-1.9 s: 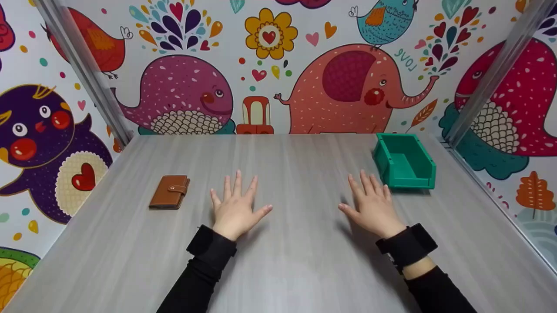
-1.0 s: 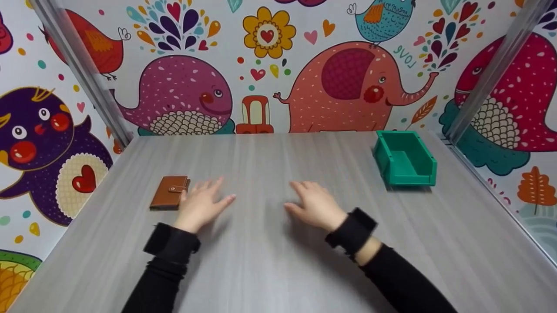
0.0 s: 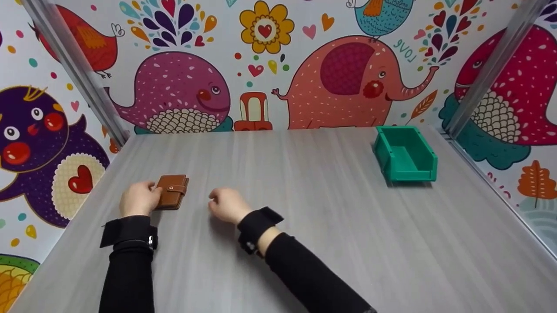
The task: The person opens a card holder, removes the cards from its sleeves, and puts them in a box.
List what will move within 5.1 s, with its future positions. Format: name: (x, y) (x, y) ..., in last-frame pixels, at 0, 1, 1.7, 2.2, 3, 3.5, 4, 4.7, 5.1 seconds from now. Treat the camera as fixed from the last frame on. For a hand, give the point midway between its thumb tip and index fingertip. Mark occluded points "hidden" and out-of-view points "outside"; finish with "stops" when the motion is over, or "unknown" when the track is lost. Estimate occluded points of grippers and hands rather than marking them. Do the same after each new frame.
brown leather card holder: (171, 191) (171, 192) (178, 192) (200, 186) (246, 181) (276, 184) (295, 191) (307, 200) (305, 201)
left hand: (157, 189) (158, 204) (165, 202) (187, 196) (231, 191) (261, 193) (282, 201) (295, 211) (293, 212)
right hand: (212, 204) (193, 208) (195, 204) (218, 196) (263, 190) (292, 193) (312, 202) (323, 209) (321, 209)

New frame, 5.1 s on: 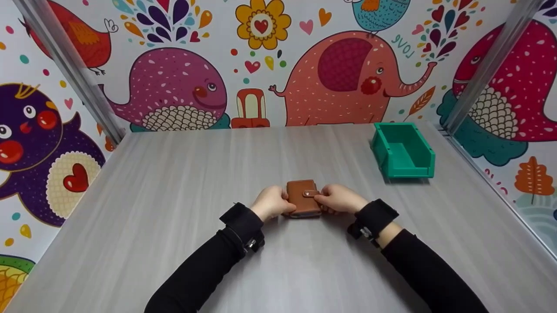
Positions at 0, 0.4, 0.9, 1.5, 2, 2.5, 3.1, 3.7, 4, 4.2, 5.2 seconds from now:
right hand: (319, 206) (318, 207) (317, 207) (316, 203) (302, 200) (305, 198) (309, 197) (309, 197) (314, 196) (321, 193) (329, 200)

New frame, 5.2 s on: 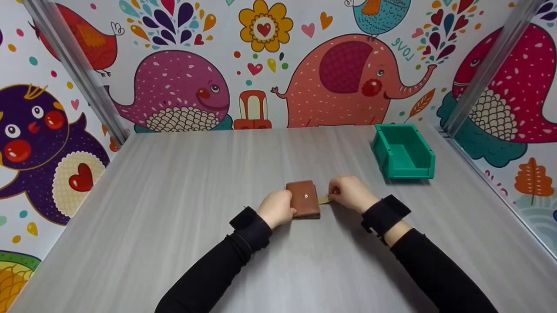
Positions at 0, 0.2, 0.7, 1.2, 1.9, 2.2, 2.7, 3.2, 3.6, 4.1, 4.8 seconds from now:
brown leather card holder: (303, 199) (303, 199) (303, 199) (303, 199) (302, 187) (301, 186) (301, 185) (311, 197) (302, 199) (298, 201) (293, 200)
left hand: (293, 213) (293, 213) (293, 212) (293, 209) (316, 214) (317, 215) (316, 211) (308, 198) (297, 201) (281, 204) (263, 209)

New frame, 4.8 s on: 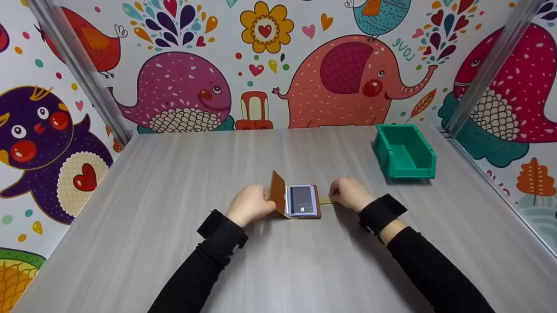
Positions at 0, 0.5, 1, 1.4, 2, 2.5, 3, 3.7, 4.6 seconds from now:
left hand: (264, 209) (258, 213) stops
right hand: (332, 202) (332, 202) (332, 202) (333, 202) (332, 202) (332, 202) (326, 198) (311, 199) (310, 202)

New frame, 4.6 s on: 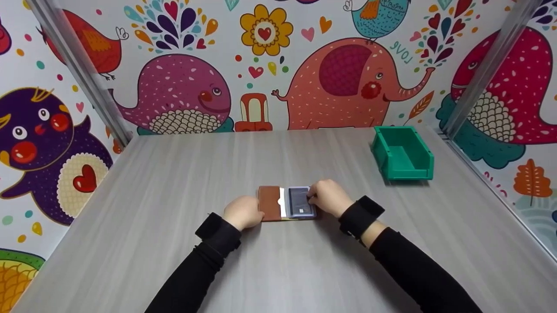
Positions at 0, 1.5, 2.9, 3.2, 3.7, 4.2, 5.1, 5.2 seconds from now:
black chip card: (299, 202) (299, 202) (300, 201) (300, 201) (297, 202) (291, 202) (282, 198) (283, 193)
left hand: (260, 218) (285, 212) (290, 210) (290, 210) (288, 211) (279, 212) (268, 208) (268, 206)

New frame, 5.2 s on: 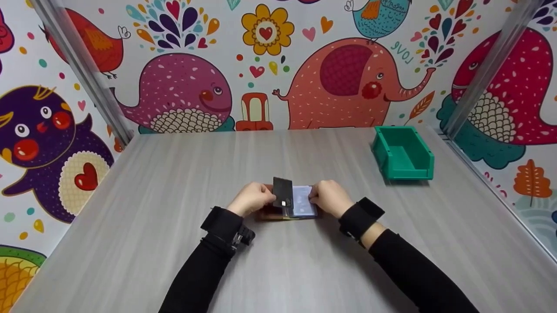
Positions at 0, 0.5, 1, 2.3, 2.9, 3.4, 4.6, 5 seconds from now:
black chip card: (283, 192) (283, 179) (283, 177) (299, 178) (301, 180) (310, 178) (377, 159) (396, 154)
left hand: (268, 205) (270, 194) (270, 193) (286, 194) (292, 197) (290, 193) (262, 201) (261, 203)
right hand: (310, 203) (311, 203) (316, 190) (309, 187) (313, 191) (321, 188) (385, 169) (404, 165)

